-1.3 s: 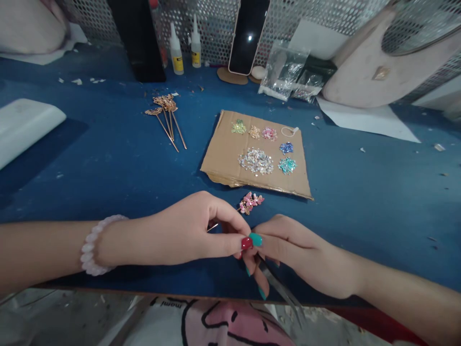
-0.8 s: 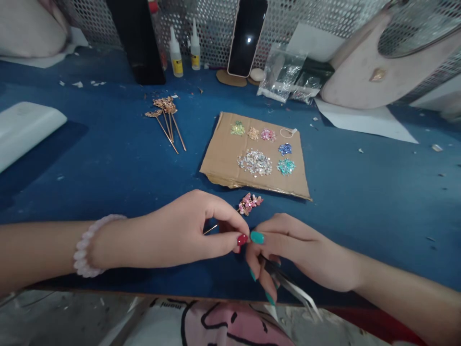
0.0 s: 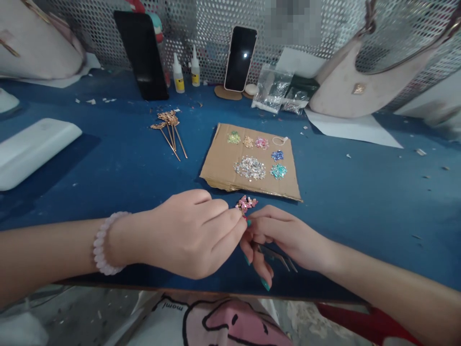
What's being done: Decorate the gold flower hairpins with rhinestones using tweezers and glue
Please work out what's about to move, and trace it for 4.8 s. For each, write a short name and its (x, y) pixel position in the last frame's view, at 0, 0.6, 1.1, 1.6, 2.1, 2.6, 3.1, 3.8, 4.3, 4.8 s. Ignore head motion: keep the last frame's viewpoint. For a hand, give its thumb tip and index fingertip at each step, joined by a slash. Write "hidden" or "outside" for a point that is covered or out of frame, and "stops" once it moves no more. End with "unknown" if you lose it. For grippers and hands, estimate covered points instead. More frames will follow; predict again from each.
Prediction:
metal tweezers: (276, 257) (259, 238) (262, 244) (261, 243) (262, 245) (263, 243) (261, 243) (256, 233) (249, 210) (246, 220)
left hand: (228, 238)/(239, 224) (232, 229)/(224, 225) (235, 216)/(231, 217) (236, 219)/(241, 223) (235, 219)/(239, 223) (236, 219)/(241, 223) (236, 219)/(240, 223) (235, 212)/(243, 216) (233, 206)/(238, 205) (228, 209)/(233, 205)
right hand: (252, 237)/(254, 261) (240, 224)/(246, 252) (242, 229)/(247, 256) (240, 230)/(246, 258) (240, 232)/(246, 260) (242, 232)/(245, 258) (241, 232)/(245, 258) (243, 226)/(241, 252) (235, 233)/(236, 233) (230, 207)/(241, 237)

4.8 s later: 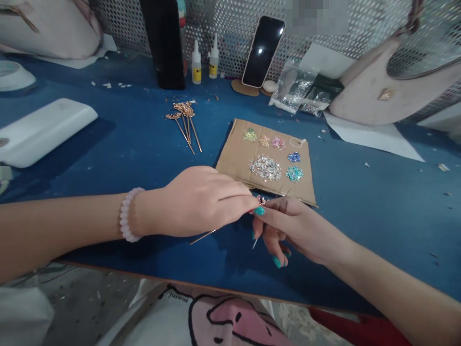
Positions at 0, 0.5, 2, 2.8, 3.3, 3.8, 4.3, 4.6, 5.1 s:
gold hairpin with pink flower head: (259, 201) (261, 203) (255, 204) (259, 209) stops
metal tweezers: (265, 221) (272, 227) (289, 195) (282, 199) (290, 193) (295, 188) (297, 190) (298, 191) (301, 190)
left hand: (251, 208)/(252, 203) (247, 215)/(253, 213) (243, 198)/(247, 201) (268, 201)/(275, 196) (267, 198)/(271, 203) (269, 195)/(274, 195) (270, 197)/(276, 203) stops
right hand: (250, 206)/(257, 237) (247, 212)/(266, 247) (272, 199)/(268, 220) (269, 199)/(280, 198) (274, 194)/(285, 191) (276, 190)/(287, 188) (276, 192)/(288, 195) (275, 191)/(287, 194) (278, 191)/(290, 192)

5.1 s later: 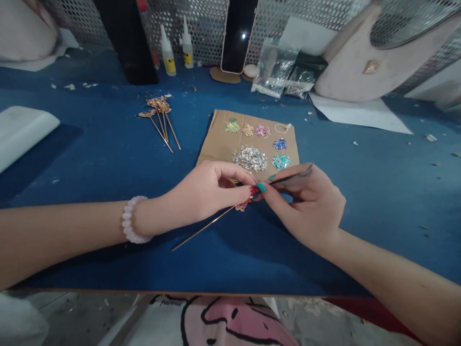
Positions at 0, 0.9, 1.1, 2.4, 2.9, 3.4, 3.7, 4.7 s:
metal tweezers: (284, 180) (278, 178) (277, 179) (277, 188) (275, 187) (273, 186) (273, 186) (278, 188)
left hand: (255, 192)/(256, 195) (256, 194)/(255, 195) (254, 190)/(254, 195) (232, 210)/(244, 193) stops
right hand: (260, 183)/(273, 183) (267, 178)/(274, 174) (268, 178)/(272, 175) (259, 198)/(265, 198) (257, 195)/(264, 195) (255, 195)/(261, 194) (256, 194)/(262, 194) (260, 199)/(262, 199)

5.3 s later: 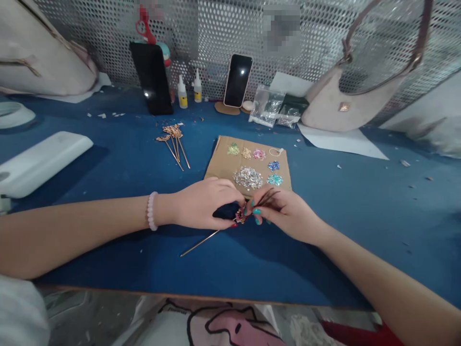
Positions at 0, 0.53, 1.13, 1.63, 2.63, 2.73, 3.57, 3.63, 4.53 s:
metal tweezers: (265, 200) (268, 199) (263, 203) (268, 202) (292, 156) (291, 152) (295, 142) (293, 143) (288, 143)
left hand: (233, 222)/(242, 209) (234, 223)/(244, 210) (236, 223)/(241, 218) (237, 222)/(244, 221) (229, 200)/(243, 208) (227, 195)/(242, 203) (232, 191)/(239, 200) (233, 186)/(238, 198) (234, 192)/(237, 203)
right hand: (253, 208)/(254, 209) (257, 209)/(257, 207) (254, 211)/(253, 208) (258, 210)/(256, 211) (284, 160)/(288, 153) (283, 152)/(284, 152) (281, 143)/(280, 145) stops

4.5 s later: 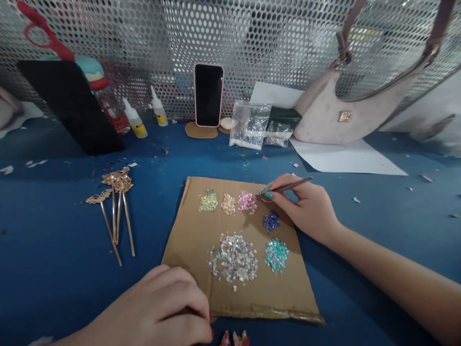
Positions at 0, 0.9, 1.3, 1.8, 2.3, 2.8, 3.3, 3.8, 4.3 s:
metal tweezers: (286, 186) (283, 193) (284, 193) (281, 191) (282, 191) (283, 192) (276, 184) stops
left hand: (199, 340)/(213, 344) (197, 332)/(212, 343) (196, 335)/outside (200, 329)/(212, 342) (199, 330)/(212, 345) (199, 333)/(213, 344) (204, 329)/(211, 345) (193, 327)/outside (195, 326)/(209, 345)
right hand: (272, 190)/(270, 191) (267, 196)/(266, 199) (268, 197)/(267, 201) (266, 195)/(264, 198) (268, 194)/(266, 198) (269, 195)/(267, 198) (264, 188)/(262, 190) stops

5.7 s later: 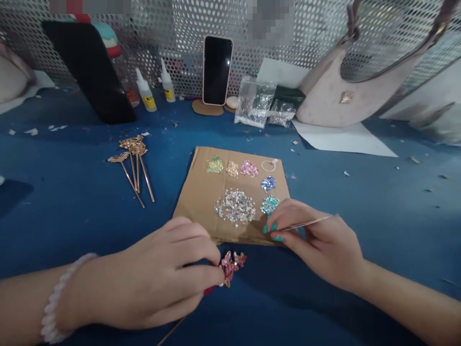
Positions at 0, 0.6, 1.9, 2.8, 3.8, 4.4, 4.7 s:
gold hairpin with pink flower head: (230, 267) (230, 267) (231, 271) (229, 272) (240, 256) stops
metal tweezers: (299, 226) (286, 224) (293, 227) (295, 234) (302, 280) (294, 285) (295, 287)
left hand: (202, 275)/(225, 283) (208, 279)/(226, 282) (199, 314)/(203, 310) outside/(192, 332) outside/(233, 320) stops
right hand: (274, 226)/(276, 236) (271, 225)/(269, 231) (273, 228)/(271, 236) (274, 232)/(272, 243) (275, 271)/(270, 283) (266, 272)/(260, 284) (264, 272)/(257, 281)

